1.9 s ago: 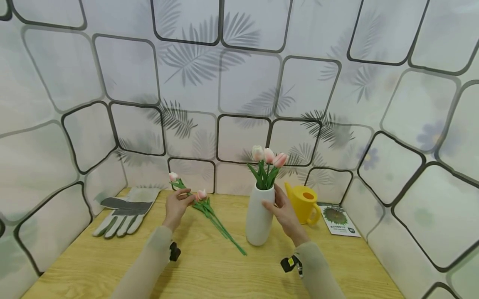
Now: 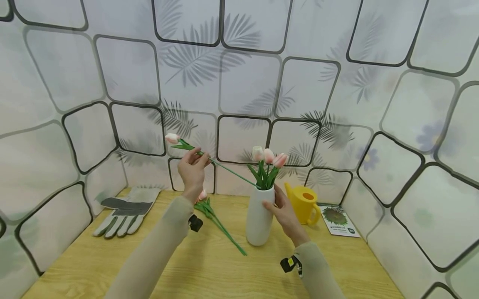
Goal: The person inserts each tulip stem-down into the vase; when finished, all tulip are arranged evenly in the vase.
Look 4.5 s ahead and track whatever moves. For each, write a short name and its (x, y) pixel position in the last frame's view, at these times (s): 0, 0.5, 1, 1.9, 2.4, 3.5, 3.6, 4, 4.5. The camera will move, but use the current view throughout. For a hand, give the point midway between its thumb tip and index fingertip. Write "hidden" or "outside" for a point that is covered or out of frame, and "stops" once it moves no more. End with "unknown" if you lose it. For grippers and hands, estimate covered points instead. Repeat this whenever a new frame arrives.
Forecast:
pale pink tulip: (210, 159) (216, 152) (226, 151) (239, 156) (245, 161) (255, 173) stops
left hand: (206, 150) (219, 144) (231, 145) (243, 155) (252, 162) (257, 174) (257, 175) (257, 175) (256, 179)

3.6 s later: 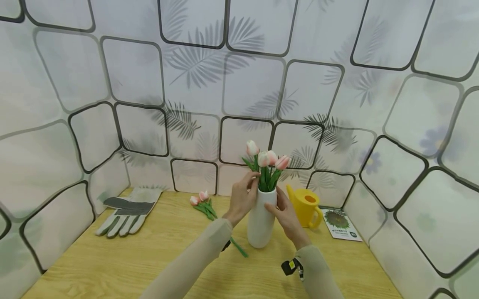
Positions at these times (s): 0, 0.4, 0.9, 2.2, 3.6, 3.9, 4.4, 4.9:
left hand: (259, 177) (260, 177) (259, 181) (253, 182) (216, 217) stops

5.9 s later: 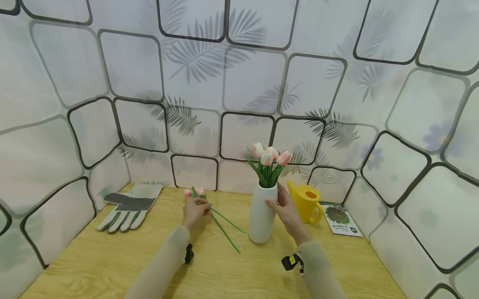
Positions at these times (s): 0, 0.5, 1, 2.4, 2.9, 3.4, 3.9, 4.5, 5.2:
pink tulip: (213, 210) (210, 199) (211, 192) (212, 159) (216, 154) (229, 146) (241, 150) (253, 159) (267, 168)
left hand: (210, 203) (208, 190) (207, 182) (210, 153) (218, 148) (234, 146) (246, 151) (259, 160) (269, 173)

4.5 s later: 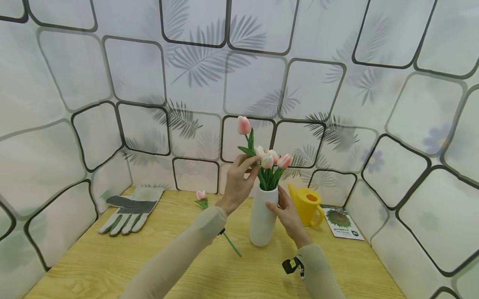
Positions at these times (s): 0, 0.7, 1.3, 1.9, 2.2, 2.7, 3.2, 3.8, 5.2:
pink tulip: (254, 161) (268, 171) (272, 175) (275, 179) (275, 179) (274, 182) stops
left hand: (260, 162) (269, 176) (273, 182) (274, 185) (274, 185) (271, 187) (263, 184) (248, 185) (212, 210)

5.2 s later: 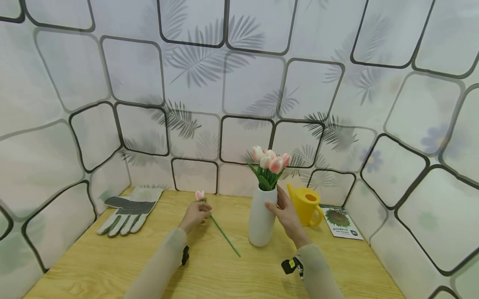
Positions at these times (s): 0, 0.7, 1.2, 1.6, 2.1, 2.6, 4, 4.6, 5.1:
pale pink tulip with an open petal: (215, 222) (215, 222) (214, 221) (209, 214) (206, 196) (207, 182) (214, 159) (224, 146) (234, 150)
left hand: (211, 211) (209, 213) (210, 213) (206, 206) (204, 188) (203, 173) (212, 151) (228, 144) (239, 150)

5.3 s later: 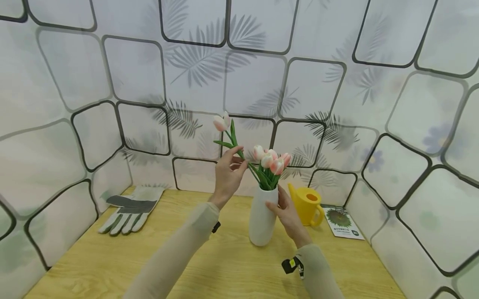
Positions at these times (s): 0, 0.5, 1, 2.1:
pale pink tulip with an open petal: (240, 155) (250, 166) (258, 175) (263, 182)
left hand: (246, 154) (253, 164) (260, 175) (262, 184)

